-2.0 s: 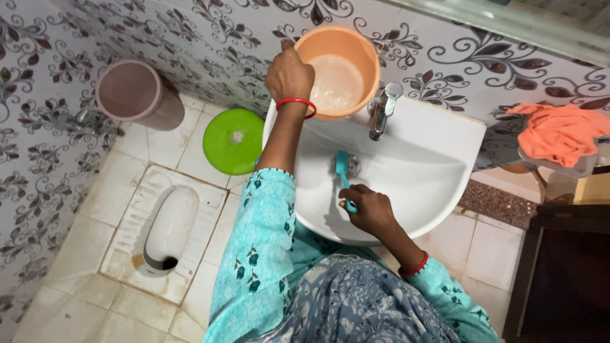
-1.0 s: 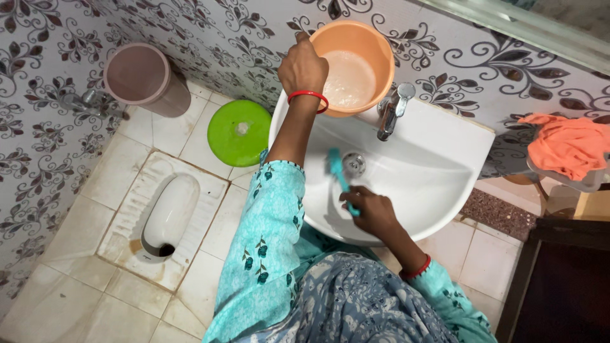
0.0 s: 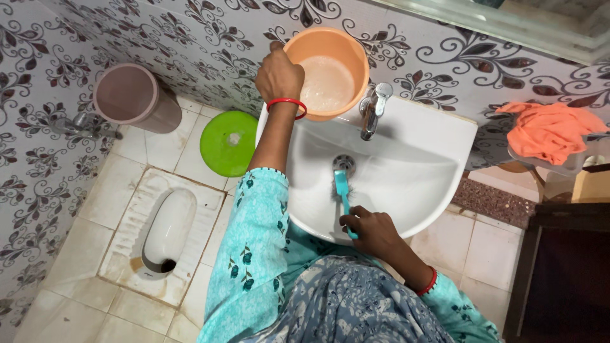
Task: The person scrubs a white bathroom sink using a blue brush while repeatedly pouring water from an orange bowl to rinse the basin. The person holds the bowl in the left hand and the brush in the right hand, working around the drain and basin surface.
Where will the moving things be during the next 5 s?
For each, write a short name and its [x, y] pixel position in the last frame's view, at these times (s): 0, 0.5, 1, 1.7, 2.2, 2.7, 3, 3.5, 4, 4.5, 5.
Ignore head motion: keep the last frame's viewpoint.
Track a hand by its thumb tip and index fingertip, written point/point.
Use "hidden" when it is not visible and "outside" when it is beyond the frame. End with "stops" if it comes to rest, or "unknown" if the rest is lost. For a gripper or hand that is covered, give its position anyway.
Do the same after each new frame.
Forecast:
blue scrub brush: [345, 203] [351, 185] [349, 193] [343, 195] [337, 196] [343, 182] [335, 187] [335, 189] [326, 202] [349, 182] [345, 196]
left hand: [286, 67]/[279, 53] [284, 61]/[284, 47] [287, 61]/[286, 43] [289, 74]/[287, 39] [290, 73]/[286, 39] [292, 76]/[285, 41] [292, 76]/[284, 43] [293, 77]/[284, 40] [290, 78]/[282, 40] [290, 77]/[281, 42] [289, 75]/[274, 44]
right hand: [352, 232]/[345, 224] [361, 212]/[351, 204] [357, 219]/[345, 209] [349, 221]/[340, 210] [347, 223]/[336, 213] [350, 206]/[341, 197] [346, 215]/[334, 206] [346, 216]/[332, 205] [337, 232]/[328, 223] [355, 208]/[344, 199] [341, 222]/[340, 214]

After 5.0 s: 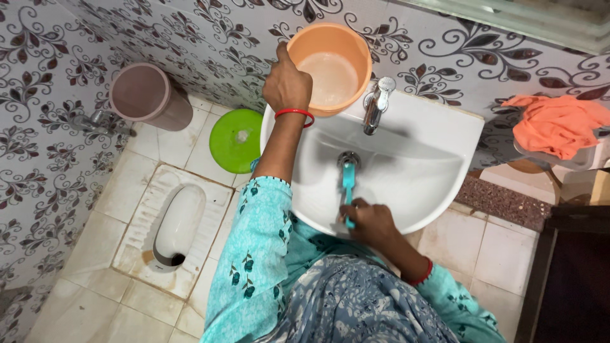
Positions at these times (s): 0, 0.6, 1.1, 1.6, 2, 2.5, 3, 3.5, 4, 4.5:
blue scrub brush: [349, 194] [352, 182] [344, 193] [335, 195] [336, 188] [342, 179] [328, 196] [339, 177] [335, 189] [322, 198]
right hand: [344, 221]/[343, 212] [339, 207]/[345, 202] [341, 222]/[342, 211] [339, 225]/[335, 213] [340, 216]/[336, 205] [343, 206]/[339, 195] [330, 227]/[328, 216] [340, 204]/[336, 193] [335, 217]/[330, 205] [328, 226]/[324, 216]

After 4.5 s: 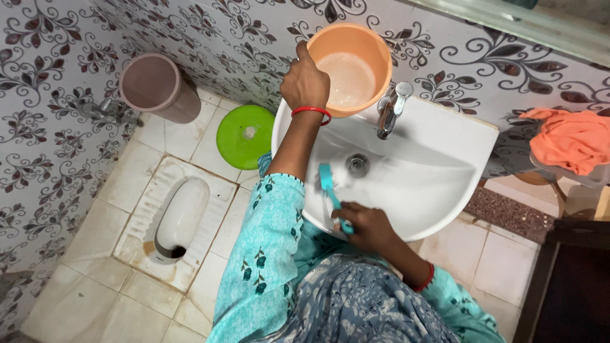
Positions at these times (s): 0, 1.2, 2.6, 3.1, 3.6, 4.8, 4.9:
blue scrub brush: [334, 198] [334, 187] [346, 206] [360, 216] [346, 195] [349, 199] [357, 215]
right hand: [339, 226]/[335, 216] [338, 215]/[331, 204] [364, 233]/[356, 223] [385, 233]/[376, 224] [371, 220]/[363, 206] [387, 219]/[366, 200] [403, 234]/[376, 216]

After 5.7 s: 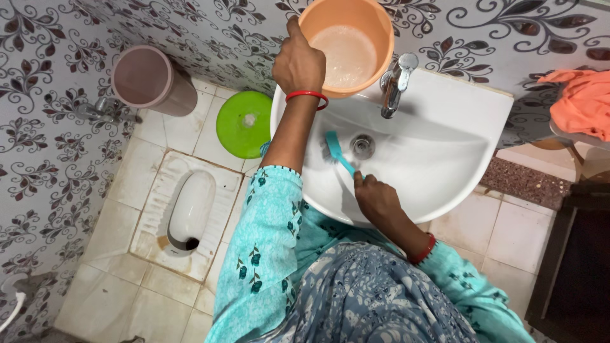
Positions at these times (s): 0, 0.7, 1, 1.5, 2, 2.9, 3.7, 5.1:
blue scrub brush: [347, 166] [364, 197] [370, 168] [370, 165] [389, 186] [395, 192] [361, 185] [345, 186]
right hand: [365, 188]/[359, 171] [391, 220]/[382, 203] [399, 195]/[386, 171] [373, 187]/[374, 177] [392, 199]/[392, 198] [395, 203]/[396, 203] [362, 210]/[363, 208] [354, 214]/[355, 197]

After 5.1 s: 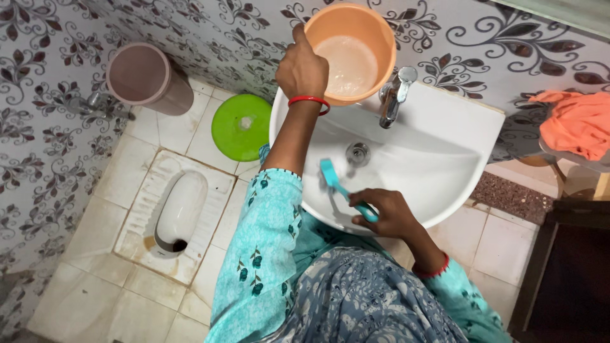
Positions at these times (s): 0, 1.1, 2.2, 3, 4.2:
blue scrub brush: [345, 192] [345, 188] [368, 211] [393, 196] [381, 181]
left hand: [309, 57]/[296, 25] [310, 58]/[298, 27] [310, 56]/[301, 24] [314, 55]/[309, 22] [312, 56]/[303, 24]
right hand: [353, 220]/[354, 203] [363, 204]/[357, 196] [362, 231]/[370, 224] [359, 208]/[366, 202] [358, 202]/[365, 198]

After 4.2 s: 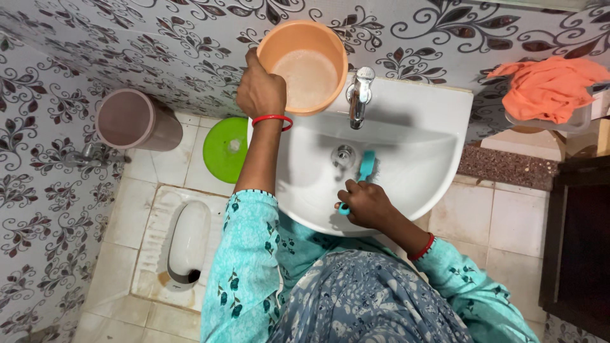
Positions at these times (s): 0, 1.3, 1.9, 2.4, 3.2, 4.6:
blue scrub brush: [359, 181] [384, 179] [397, 179] [393, 208] [365, 203] [333, 202]
right hand: [340, 205]/[347, 200] [364, 212]/[368, 207] [374, 212]/[384, 206] [400, 217]/[403, 212] [365, 214]/[368, 211] [340, 223]/[345, 218]

